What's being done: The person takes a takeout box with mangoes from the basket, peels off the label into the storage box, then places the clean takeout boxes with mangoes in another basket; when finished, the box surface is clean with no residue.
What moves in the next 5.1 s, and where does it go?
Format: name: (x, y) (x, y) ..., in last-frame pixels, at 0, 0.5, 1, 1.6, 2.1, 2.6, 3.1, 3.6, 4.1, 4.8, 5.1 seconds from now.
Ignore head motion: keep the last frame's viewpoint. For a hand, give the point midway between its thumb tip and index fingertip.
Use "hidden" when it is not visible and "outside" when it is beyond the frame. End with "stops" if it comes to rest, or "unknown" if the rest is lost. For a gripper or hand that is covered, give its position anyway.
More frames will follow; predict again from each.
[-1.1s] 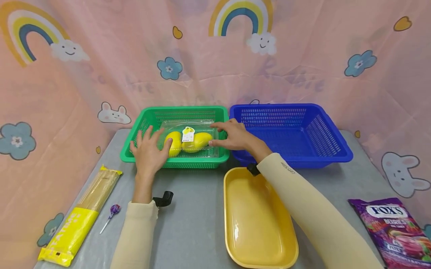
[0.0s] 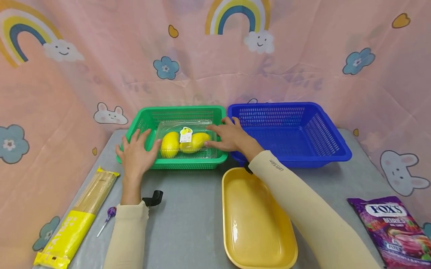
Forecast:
clear plastic takeout box with mangoes: (187, 139) (184, 139) (179, 140) (176, 139) (178, 135) (183, 133) (185, 124) (187, 125) (188, 150) (184, 196) (181, 204)
small white and yellow mango label: (186, 135) (183, 135) (178, 136) (176, 135) (177, 130) (180, 129) (184, 118) (188, 120) (190, 147) (184, 188) (181, 195)
left hand: (162, 134) (161, 134) (154, 133) (152, 135) (148, 135) unknown
right hand: (211, 135) (210, 135) (204, 135) (201, 134) (203, 128) (206, 126) (212, 117) (222, 121) (227, 147) (223, 188) (218, 196)

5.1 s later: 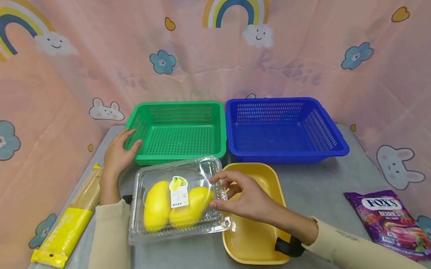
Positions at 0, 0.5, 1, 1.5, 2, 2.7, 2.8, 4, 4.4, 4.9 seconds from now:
left hand: (145, 135) (145, 135) (145, 137) (146, 138) (146, 141) (154, 144) (160, 153) (172, 179) stops
right hand: (217, 192) (211, 194) (212, 193) (212, 191) (217, 186) (218, 184) (219, 183) (198, 178) (184, 182) (181, 182)

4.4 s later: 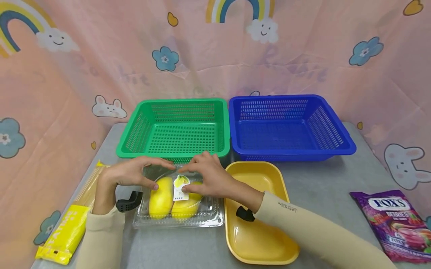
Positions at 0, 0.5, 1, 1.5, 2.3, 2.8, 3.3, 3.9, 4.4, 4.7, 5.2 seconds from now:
small white and yellow mango label: (181, 188) (181, 188) (182, 189) (182, 189) (182, 191) (181, 191) (181, 192) (199, 187) (245, 183) (248, 192) (251, 203)
right hand: (187, 181) (184, 181) (185, 183) (187, 182) (187, 181) (187, 182) (192, 183) (211, 178) (249, 179) (255, 188) (256, 200)

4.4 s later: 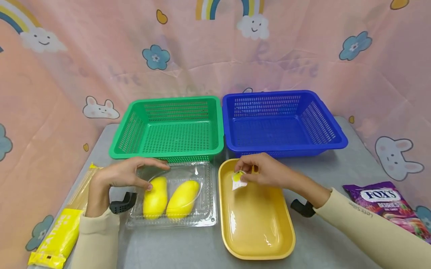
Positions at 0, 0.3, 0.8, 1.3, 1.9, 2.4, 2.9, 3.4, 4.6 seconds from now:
small white and yellow mango label: (239, 180) (243, 189) (246, 200) (242, 197) stops
left hand: (168, 178) (169, 178) (169, 178) (169, 178) (169, 178) (169, 178) (169, 178) (169, 177) (159, 177)
right hand: (244, 176) (250, 184) (251, 197) (249, 193) (247, 191) (247, 196) (249, 196) (248, 198) (274, 164)

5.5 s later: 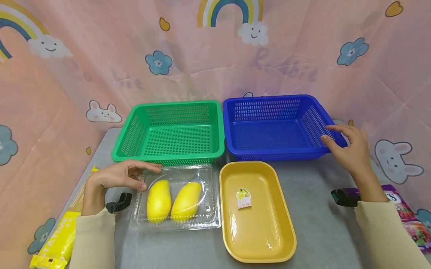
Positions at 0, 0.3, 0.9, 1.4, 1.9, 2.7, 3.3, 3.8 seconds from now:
clear plastic takeout box with mangoes: (177, 197) (176, 201) (173, 200) (169, 195) (168, 196) (184, 171) (209, 142) (237, 119)
left hand: (161, 180) (161, 178) (157, 176) (148, 172) (152, 165) (158, 148) (177, 124) (205, 105)

